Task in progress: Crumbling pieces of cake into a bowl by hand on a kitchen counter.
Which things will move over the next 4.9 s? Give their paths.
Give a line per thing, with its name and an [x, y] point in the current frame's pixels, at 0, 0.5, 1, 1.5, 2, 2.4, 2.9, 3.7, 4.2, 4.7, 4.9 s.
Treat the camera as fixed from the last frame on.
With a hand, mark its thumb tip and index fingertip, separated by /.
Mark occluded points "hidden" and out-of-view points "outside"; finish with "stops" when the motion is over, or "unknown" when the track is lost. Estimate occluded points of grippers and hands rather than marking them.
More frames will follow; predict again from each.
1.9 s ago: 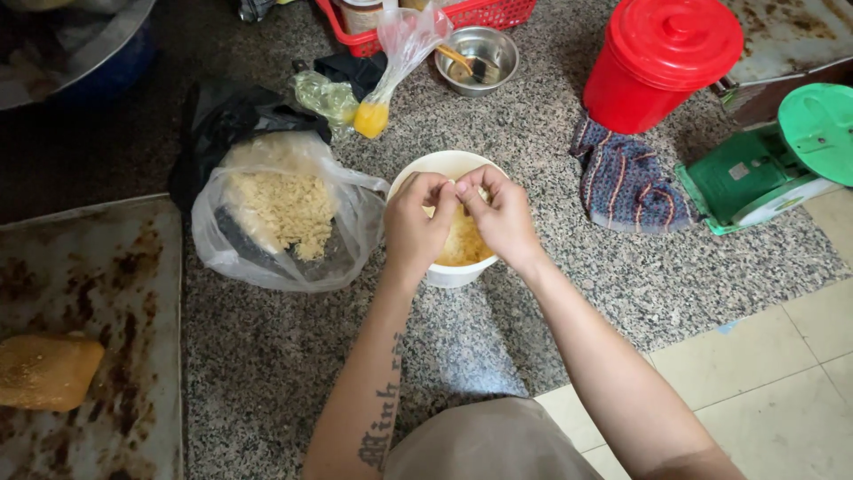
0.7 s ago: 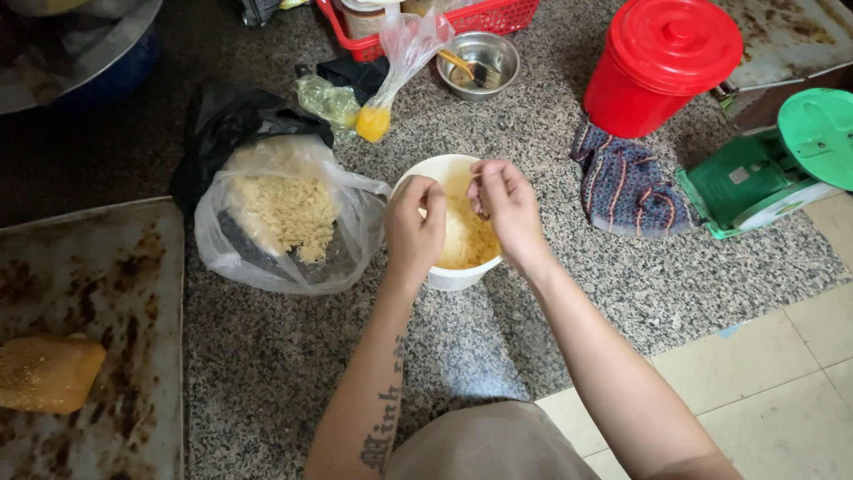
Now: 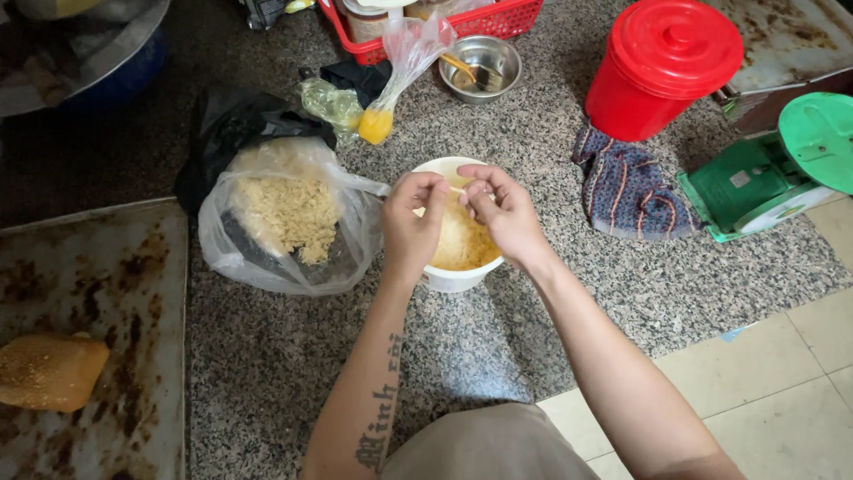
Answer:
left hand: [442, 185]/[443, 184] [449, 187]/[451, 184] [454, 197]/[453, 197] [420, 182]/[423, 180] [440, 183]/[445, 182] [456, 192]/[456, 193] [436, 183]/[437, 186] [452, 191]/[451, 191] [456, 191]/[455, 187] [450, 190]/[453, 194] [453, 192]/[455, 194]
right hand: [470, 189]/[462, 167] [454, 197]/[452, 193] [460, 190]/[459, 195] [484, 177]/[475, 185] [470, 185]/[464, 190] [462, 198]/[460, 198] [475, 180]/[474, 186] [470, 185]/[471, 187] [459, 189]/[457, 198] stops

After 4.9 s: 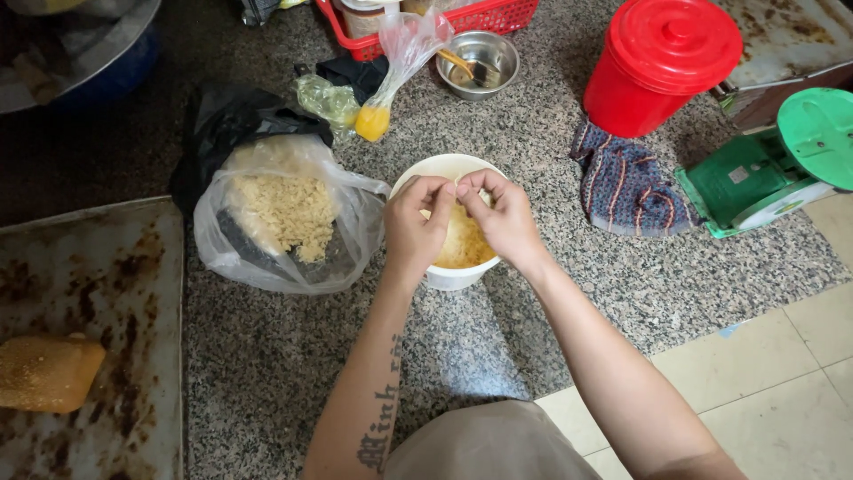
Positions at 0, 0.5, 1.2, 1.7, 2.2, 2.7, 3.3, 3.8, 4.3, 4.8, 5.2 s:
pale cake piece: [460, 189] [467, 187] [478, 203] [476, 203] [466, 187] [465, 186] [460, 187] [467, 180] [468, 180] [462, 187] [463, 186]
left hand: [450, 187]/[452, 190] [434, 183]/[433, 184] [467, 198]/[467, 178] [457, 194]/[460, 183] [448, 188]/[453, 182] [437, 181]/[445, 176] [441, 182]/[445, 178] [442, 184]/[438, 173] [447, 182]/[448, 188] [457, 188]/[451, 184] [456, 188]/[449, 182]
right hand: [457, 190]/[454, 193] [469, 188]/[465, 188] [497, 158]/[480, 150] [481, 190]/[475, 144] [479, 194]/[462, 163] [473, 179]/[473, 170] [466, 181]/[460, 191] [478, 175]/[469, 183] [478, 173]/[468, 182] [466, 181]/[460, 197] [469, 178]/[462, 199]

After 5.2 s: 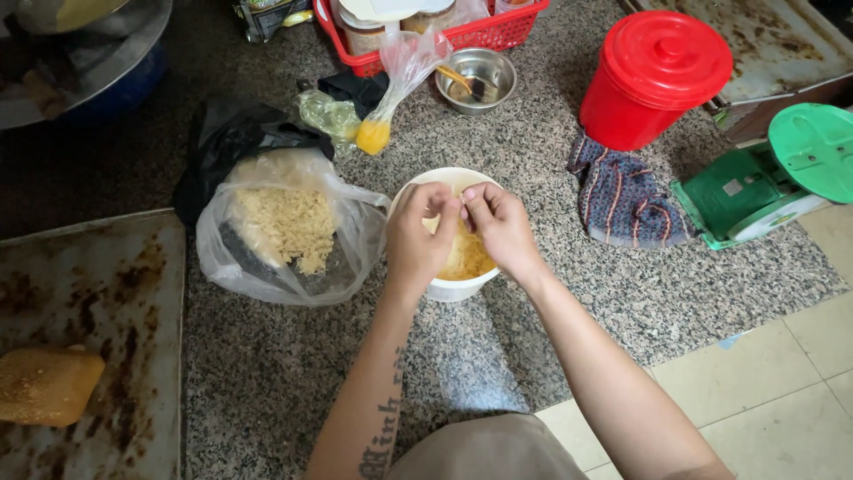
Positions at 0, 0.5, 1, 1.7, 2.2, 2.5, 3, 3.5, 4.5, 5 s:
pale cake piece: [461, 199] [463, 198] [464, 215] [457, 198] [457, 197] [454, 202] [464, 192] [481, 187] [463, 208] [467, 203]
left hand: [454, 200]/[448, 195] [451, 200]/[447, 189] [457, 205]/[460, 202] [444, 197]/[446, 193] [452, 204]/[452, 205] [446, 204]/[444, 205] [449, 200]/[444, 195] [426, 196]/[427, 198] [463, 209]/[463, 204] [438, 196]/[448, 190]
right hand: [467, 191]/[460, 211] [474, 187]/[459, 190] [478, 187]/[458, 175] [460, 199]/[455, 203] [457, 200]/[457, 204] [463, 200]/[458, 209] [475, 188]/[469, 197] [491, 177]/[479, 189] [466, 190]/[449, 187] [476, 189]/[460, 185]

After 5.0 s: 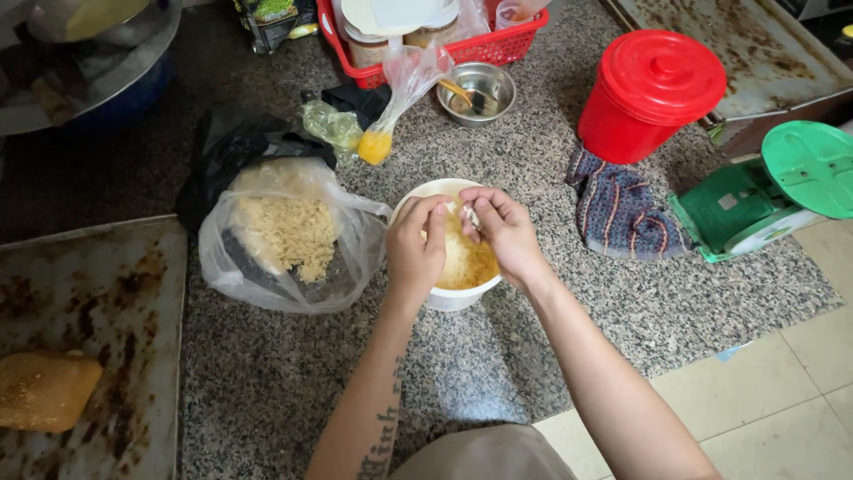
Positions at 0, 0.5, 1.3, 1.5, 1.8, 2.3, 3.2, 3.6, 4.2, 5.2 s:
left hand: [440, 206]/[451, 201] [446, 209]/[447, 203] [431, 207]/[432, 206] [452, 211]/[449, 205] [442, 210]/[443, 213] [436, 209]/[437, 211] [420, 205]/[424, 207] [451, 215]/[449, 214] [451, 212]/[449, 212] [434, 207]/[432, 210]
right hand: [478, 200]/[462, 196] [466, 204]/[461, 212] [484, 193]/[476, 201] [471, 204]/[466, 209] [469, 206]/[462, 214] [468, 208]/[463, 210] [479, 197]/[472, 201] [458, 213]/[457, 213] [457, 209]/[458, 215] [476, 197]/[467, 208]

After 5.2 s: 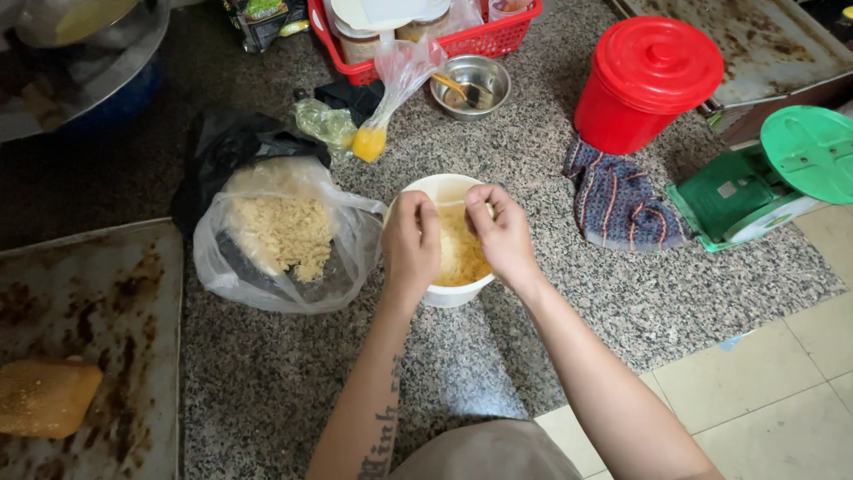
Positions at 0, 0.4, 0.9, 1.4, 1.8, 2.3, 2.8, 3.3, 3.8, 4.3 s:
left hand: [429, 204]/[427, 208] [423, 203]/[425, 209] [466, 228]/[463, 219] [444, 208]/[450, 202] [439, 207]/[441, 202] [427, 201]/[432, 201] [443, 209]/[445, 204] [443, 207]/[443, 208] [449, 208]/[445, 207] [433, 201]/[431, 204]
right hand: [470, 193]/[462, 205] [455, 205]/[463, 192] [472, 193]/[457, 183] [468, 198]/[454, 193] [459, 203]/[453, 212] [471, 193]/[464, 203] [448, 208]/[448, 206] [454, 210]/[451, 214] [456, 207]/[450, 209] [460, 202]/[454, 206]

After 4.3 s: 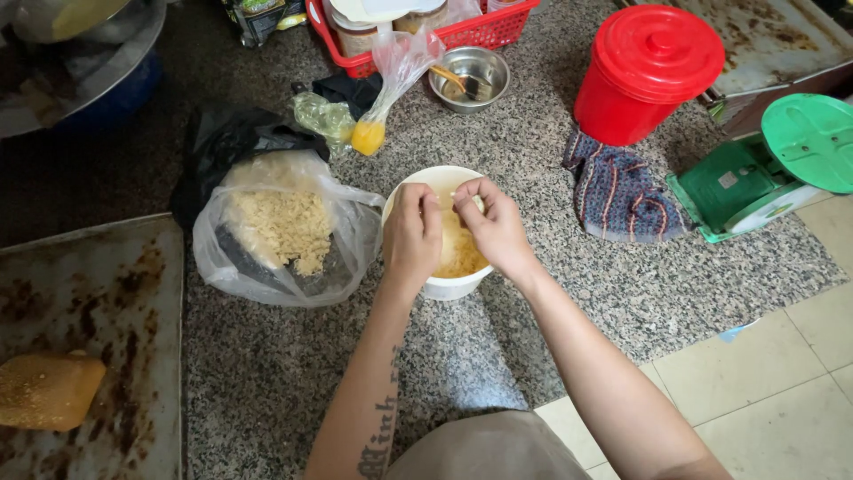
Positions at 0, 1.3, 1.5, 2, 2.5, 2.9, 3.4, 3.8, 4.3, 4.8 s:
left hand: [432, 196]/[430, 199] [440, 201]/[438, 205] [447, 204]/[443, 202] [438, 197]/[434, 208] [441, 202]/[440, 207] [461, 217]/[459, 210] [437, 200]/[441, 199] [432, 195]/[436, 198] [427, 194]/[433, 194] [435, 199]/[434, 198]
right hand: [458, 196]/[453, 201] [458, 195]/[454, 199] [451, 201]/[448, 203] [460, 195]/[452, 197] [485, 175]/[460, 176] [471, 185]/[447, 182] [467, 196]/[452, 196] [458, 195]/[450, 202] [470, 187]/[456, 195] [458, 198]/[454, 200]

